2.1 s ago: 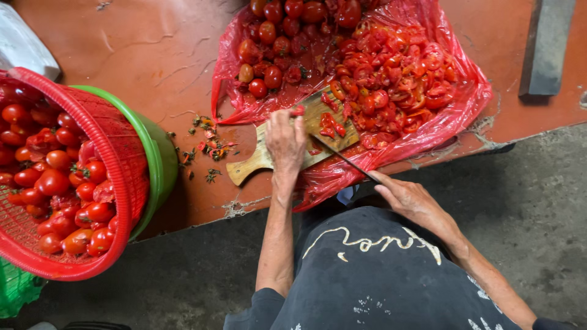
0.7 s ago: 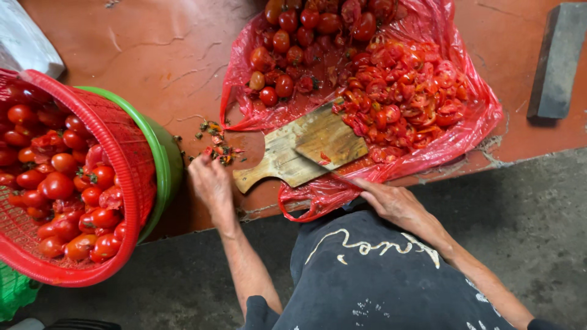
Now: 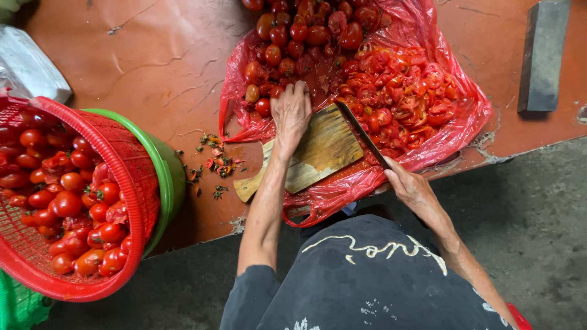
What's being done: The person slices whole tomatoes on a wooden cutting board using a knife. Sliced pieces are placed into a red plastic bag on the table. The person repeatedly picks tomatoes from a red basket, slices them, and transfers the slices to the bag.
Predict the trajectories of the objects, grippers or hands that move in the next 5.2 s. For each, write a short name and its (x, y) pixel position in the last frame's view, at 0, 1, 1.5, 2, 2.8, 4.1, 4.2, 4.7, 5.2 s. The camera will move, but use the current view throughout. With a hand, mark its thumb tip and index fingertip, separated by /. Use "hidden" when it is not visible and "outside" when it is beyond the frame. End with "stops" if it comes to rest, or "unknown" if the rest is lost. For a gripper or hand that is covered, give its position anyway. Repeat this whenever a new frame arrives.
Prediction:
kitchen knife: (363, 138) (354, 142) (368, 144) (366, 142) (361, 158) (374, 151) (381, 148) (371, 135) (352, 154)
small red tomato with stem: (302, 86) (338, 136) (337, 137) (337, 137) (339, 144) (338, 147) (326, 145) hidden hidden
left hand: (304, 96)/(304, 88) (334, 140)/(329, 129) (342, 156)/(340, 150) (221, 201)/(213, 190) (337, 149)/(334, 138) (334, 148)/(331, 144) (325, 140)/(322, 141) (232, 149)/(231, 147) (290, 101)/(279, 84)
right hand: (386, 171)/(383, 154) (380, 178)/(376, 158) (395, 183)/(390, 162) (394, 180)/(390, 159) (390, 195)/(385, 174) (401, 194)/(400, 176) (403, 186)/(401, 166) (393, 173)/(393, 155) (376, 191)/(375, 171)

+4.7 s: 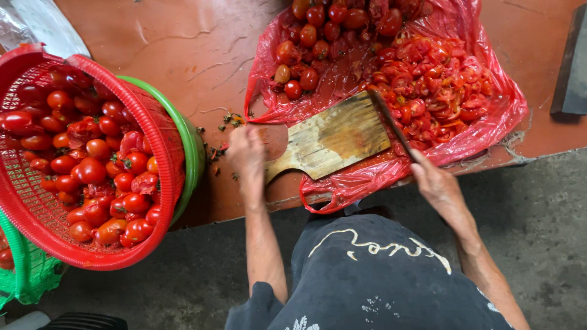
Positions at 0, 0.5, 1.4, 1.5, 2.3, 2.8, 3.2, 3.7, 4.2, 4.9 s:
kitchen knife: (393, 127) (374, 145) (391, 156) (382, 139) (369, 124) (391, 160) (365, 118) (384, 149) (371, 130) (383, 153)
oval red tomato: (309, 80) (310, 75) (370, 136) (371, 136) (371, 137) (370, 136) (368, 137) (367, 136) (369, 138) (364, 140)
left hand: (251, 131)/(249, 129) (312, 87)/(303, 68) (363, 146)/(365, 127) (363, 146)/(365, 129) (366, 144)/(366, 129) (365, 144)/(362, 127) (363, 141)/(361, 130) (363, 142)/(357, 127) (369, 145)/(365, 133) (365, 146)/(361, 135)
right hand: (412, 167)/(414, 149) (394, 183)/(395, 164) (410, 201)/(410, 177) (401, 181)/(401, 160) (391, 164)/(392, 144) (415, 206)/(414, 181) (386, 162)/(386, 140) (414, 192)/(411, 168) (396, 167)/(394, 147) (410, 194)/(405, 168)

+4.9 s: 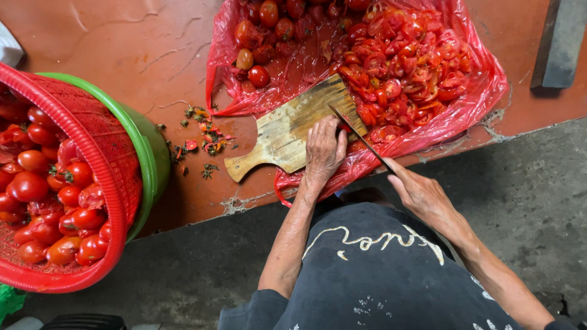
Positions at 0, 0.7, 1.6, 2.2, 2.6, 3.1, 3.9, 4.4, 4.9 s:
kitchen knife: (361, 139) (342, 113) (351, 135) (350, 120) (352, 127) (341, 111) (376, 82) (372, 107) (357, 114)
oval red tomato: (340, 128) (345, 125) (342, 124) (332, 118) (336, 117) hidden hidden hidden hidden
round red tomato: (259, 76) (259, 76) (259, 76) (259, 76) (259, 76) (259, 76) (259, 76) (261, 73) (343, 127)
left hand: (343, 132)/(338, 121) (344, 132)/(337, 129) (340, 134)/(337, 131) (337, 124)/(329, 117) (335, 123)/(332, 117) (335, 122)/(332, 118) (203, 157)/(201, 157) (271, 77)/(251, 60) (339, 138)/(343, 115)
right hand: (390, 181)/(384, 154) (369, 149)/(365, 129) (381, 172)/(376, 148) (377, 156)/(368, 139) (379, 166)/(375, 142) (372, 156)/(368, 134) (401, 126)/(399, 105) (398, 149)/(395, 129) (382, 154)/(379, 135)

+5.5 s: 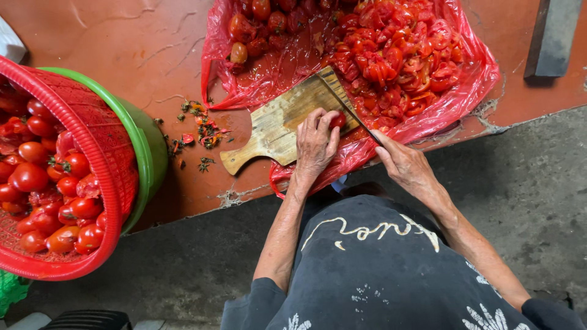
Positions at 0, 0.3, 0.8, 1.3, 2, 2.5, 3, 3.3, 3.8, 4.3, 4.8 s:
kitchen knife: (349, 109) (333, 105) (335, 111) (340, 123) (340, 108) (380, 102) (345, 121) (362, 119) (364, 140) (373, 122) (351, 131)
round red tomato: (337, 119) (333, 123) (330, 125) (332, 128) (323, 121) (319, 124) (314, 127) (318, 125) (336, 122) (334, 124) (331, 126)
left hand: (337, 129)/(335, 112) (332, 131)/(331, 115) (326, 136)/(325, 120) (327, 136)/(328, 123) (318, 129)/(318, 116) (341, 105)/(343, 100) (226, 133)/(215, 119) (316, 134)/(314, 117) (337, 131)/(330, 114) (334, 131)/(328, 117) (335, 133)/(327, 120)
right hand: (378, 150)/(373, 128) (367, 149)/(362, 129) (370, 146)/(366, 125) (374, 155)/(367, 134) (373, 146)/(369, 124) (401, 148)/(398, 126) (378, 155)/(372, 136) (390, 159)/(387, 136) (393, 179)/(387, 153) (402, 167)/(397, 143) (384, 167)/(376, 145)

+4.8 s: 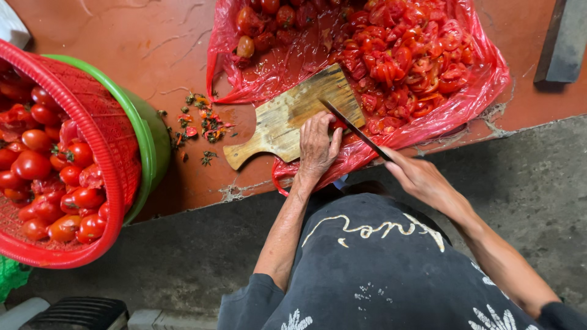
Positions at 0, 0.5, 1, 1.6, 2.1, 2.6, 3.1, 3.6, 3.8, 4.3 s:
kitchen knife: (355, 130) (373, 132) (363, 133) (353, 124) (357, 95) (385, 90) (356, 112) (349, 121) (348, 121) (350, 125)
round red tomato: (336, 124) (339, 121) (341, 114) (342, 113) hidden hidden hidden hidden hidden hidden
left hand: (339, 131)/(332, 118) (341, 125)/(335, 112) (339, 126)/(333, 111) (340, 124)/(333, 112) (353, 104)/(347, 91) (315, 63)/(314, 60) outside outside outside (311, 11)/(313, 6)
right hand: (387, 168)/(380, 145) (403, 175)/(399, 151) (394, 169)/(389, 146) (382, 164)/(377, 140) (385, 134)/(384, 113) (403, 136)/(405, 115) (373, 164)/(375, 142) (364, 163)/(366, 143) stops

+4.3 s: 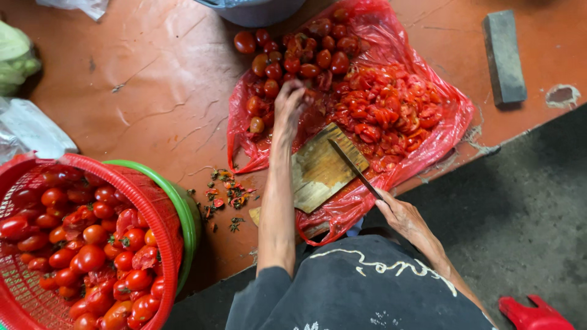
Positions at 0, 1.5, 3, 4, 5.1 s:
kitchen knife: (355, 170) (354, 162) (380, 146) (343, 163) (392, 174)
orange tomato: (257, 125) (280, 150) (344, 141) (344, 141) (343, 135)
small soft red tomato: (309, 95) hidden hidden (332, 166) hidden
left hand: (302, 89)/(302, 85) (273, 152)/(277, 146) (243, 182)/(233, 171) (335, 174)/(326, 166) (346, 141)/(335, 127)
right hand: (378, 205)/(375, 185) (385, 188)/(377, 174) (408, 180)/(400, 163) (381, 194)/(372, 175) (426, 208)/(420, 186)

